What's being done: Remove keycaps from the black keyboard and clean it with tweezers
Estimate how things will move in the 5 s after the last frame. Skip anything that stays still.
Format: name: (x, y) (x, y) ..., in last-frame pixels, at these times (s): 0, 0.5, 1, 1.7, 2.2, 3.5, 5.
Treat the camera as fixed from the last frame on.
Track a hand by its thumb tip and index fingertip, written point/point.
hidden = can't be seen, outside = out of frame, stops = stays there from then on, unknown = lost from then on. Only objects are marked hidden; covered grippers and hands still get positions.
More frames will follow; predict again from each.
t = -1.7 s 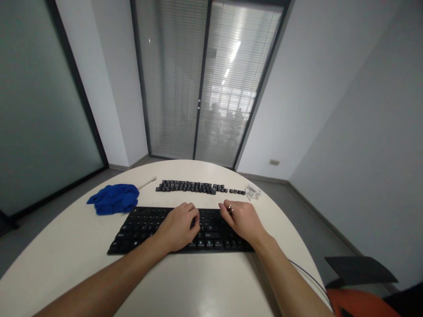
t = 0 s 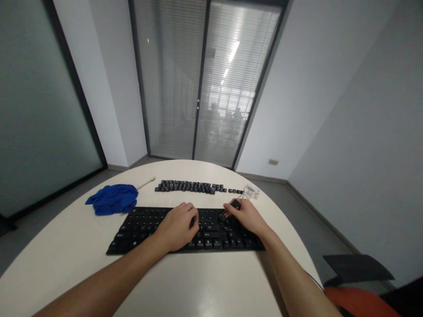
wire keycap puller with black handle: (235, 206) (222, 207) (221, 208) (221, 210) (219, 210) (219, 211) (230, 203)
black keycap: (221, 217) (205, 214) (204, 214) (202, 213) (202, 214) (201, 212) (219, 206)
left hand: (197, 219)/(197, 223) (203, 221)/(206, 213) (202, 219)/(205, 212) (200, 216)/(202, 210) (200, 217)/(202, 212) (201, 215)/(199, 213) (199, 219)/(200, 217)
right hand: (225, 204)/(226, 213) (210, 206)/(209, 212) (210, 207)/(204, 209) (210, 209)/(205, 210) (208, 210)/(204, 210) (212, 208)/(204, 208) (225, 203)/(225, 200)

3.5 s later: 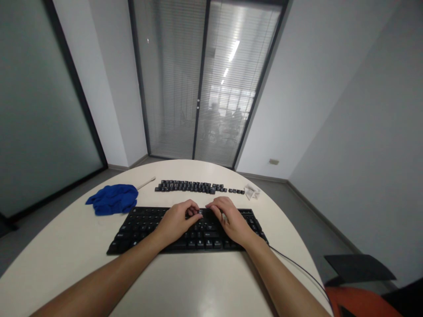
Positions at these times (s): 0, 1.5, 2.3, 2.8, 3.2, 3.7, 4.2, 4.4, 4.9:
wire keycap puller with black handle: (219, 211) (230, 202) (219, 197) (224, 197) (223, 194) (221, 191) (220, 190) (223, 190) (243, 202)
black keycap: (201, 212) (219, 205) (212, 200) (219, 199) hidden hidden hidden (218, 192) (218, 192)
right hand: (212, 207)/(204, 208) (225, 202)/(225, 200) (215, 203)/(216, 196) (223, 203)/(219, 194) (223, 199)/(220, 196) (223, 194)/(219, 191) (221, 193)/(218, 190) (220, 192)/(219, 189) (242, 191)/(231, 199)

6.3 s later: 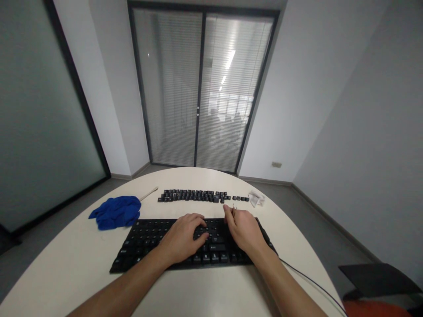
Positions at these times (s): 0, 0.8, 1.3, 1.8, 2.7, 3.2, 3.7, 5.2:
wire keycap puller with black handle: (233, 214) (243, 213) (242, 213) (240, 213) (245, 213) (244, 214) (237, 215) (240, 214)
right hand: (226, 205)/(227, 222) (238, 204)/(235, 223) (236, 204)/(234, 223) (235, 205)/(233, 223) (239, 203)/(237, 221) (238, 203)/(236, 220) (230, 209)/(232, 219) (232, 206)/(232, 222)

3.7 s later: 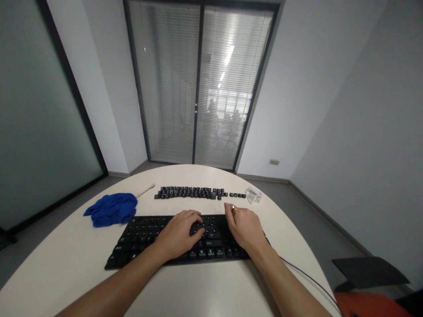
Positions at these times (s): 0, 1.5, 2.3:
right hand: (227, 205)/(229, 215) (229, 202)/(229, 218) (235, 199)/(232, 219)

